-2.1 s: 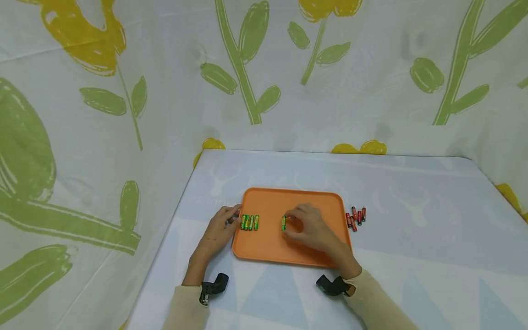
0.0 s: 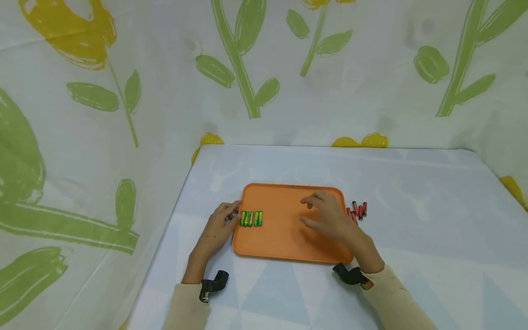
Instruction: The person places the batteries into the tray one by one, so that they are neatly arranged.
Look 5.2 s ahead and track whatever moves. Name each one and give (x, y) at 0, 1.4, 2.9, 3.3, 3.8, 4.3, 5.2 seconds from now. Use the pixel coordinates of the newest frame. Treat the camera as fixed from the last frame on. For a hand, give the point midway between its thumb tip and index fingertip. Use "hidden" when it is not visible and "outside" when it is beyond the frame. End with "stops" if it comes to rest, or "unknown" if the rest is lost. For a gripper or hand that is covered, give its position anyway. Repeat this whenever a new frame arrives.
red battery: (349, 213) (352, 213) (303, 218) (295, 219) (283, 219) (271, 217) (266, 217)
right hand: (299, 213) (350, 215) (302, 222) (293, 223) (281, 223) (269, 221) (265, 220)

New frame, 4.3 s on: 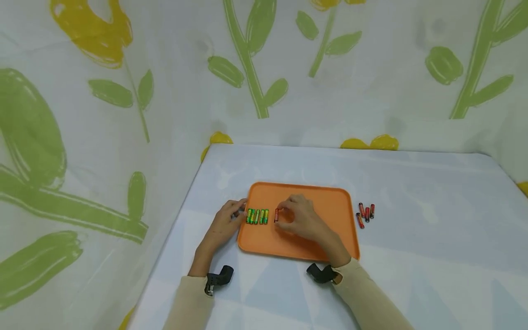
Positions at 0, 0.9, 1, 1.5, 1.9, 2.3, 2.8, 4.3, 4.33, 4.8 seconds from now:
red battery: (360, 220) (360, 220) (360, 220) (360, 220) (360, 220) (360, 219) (358, 218) (301, 218) (299, 218) (286, 211)
right hand: (274, 219) (270, 219) (270, 218) (304, 213) (354, 218) (361, 220) (357, 220) (300, 220) (299, 219) (285, 214)

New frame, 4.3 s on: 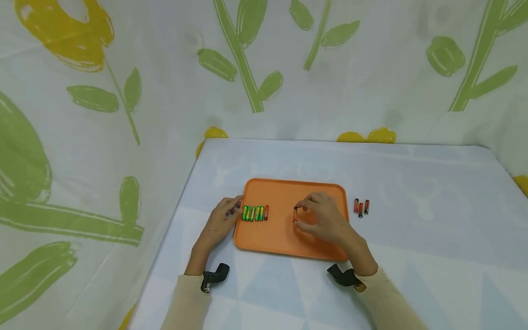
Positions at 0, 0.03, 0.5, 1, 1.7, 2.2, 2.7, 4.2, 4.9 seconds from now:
red battery: (295, 215) (293, 215) (281, 209) (273, 212) stops
red battery: (356, 205) (356, 205) (356, 205) (356, 205) (356, 205) (356, 205) hidden (343, 208) (310, 214)
right hand: (294, 218) (294, 217) (280, 212) (272, 215) (269, 215) (276, 213) (318, 209) (343, 211) (309, 219)

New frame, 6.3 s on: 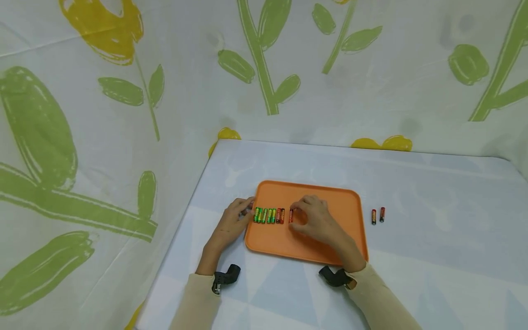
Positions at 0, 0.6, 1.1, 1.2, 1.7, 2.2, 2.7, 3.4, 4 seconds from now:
right hand: (289, 219) (285, 219) (289, 219) (293, 218) (329, 216) (364, 211) (372, 219) (369, 218) (364, 217)

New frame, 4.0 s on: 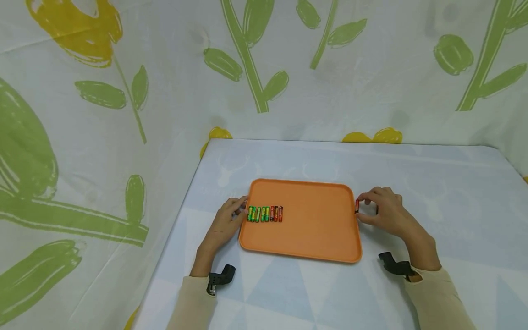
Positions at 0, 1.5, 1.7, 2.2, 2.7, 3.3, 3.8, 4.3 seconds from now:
red battery: (357, 207) (302, 215) (296, 215) (289, 213) (285, 214) stops
right hand: (357, 211) (300, 218) (296, 218) (288, 217) (284, 217) (294, 215) (337, 209) (370, 205)

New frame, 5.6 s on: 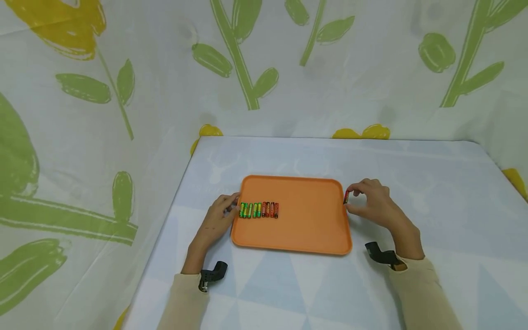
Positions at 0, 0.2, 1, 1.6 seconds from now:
red battery: (346, 197) (334, 200) (292, 208) (284, 210)
right hand: (345, 201) (333, 204) (291, 211) (283, 213)

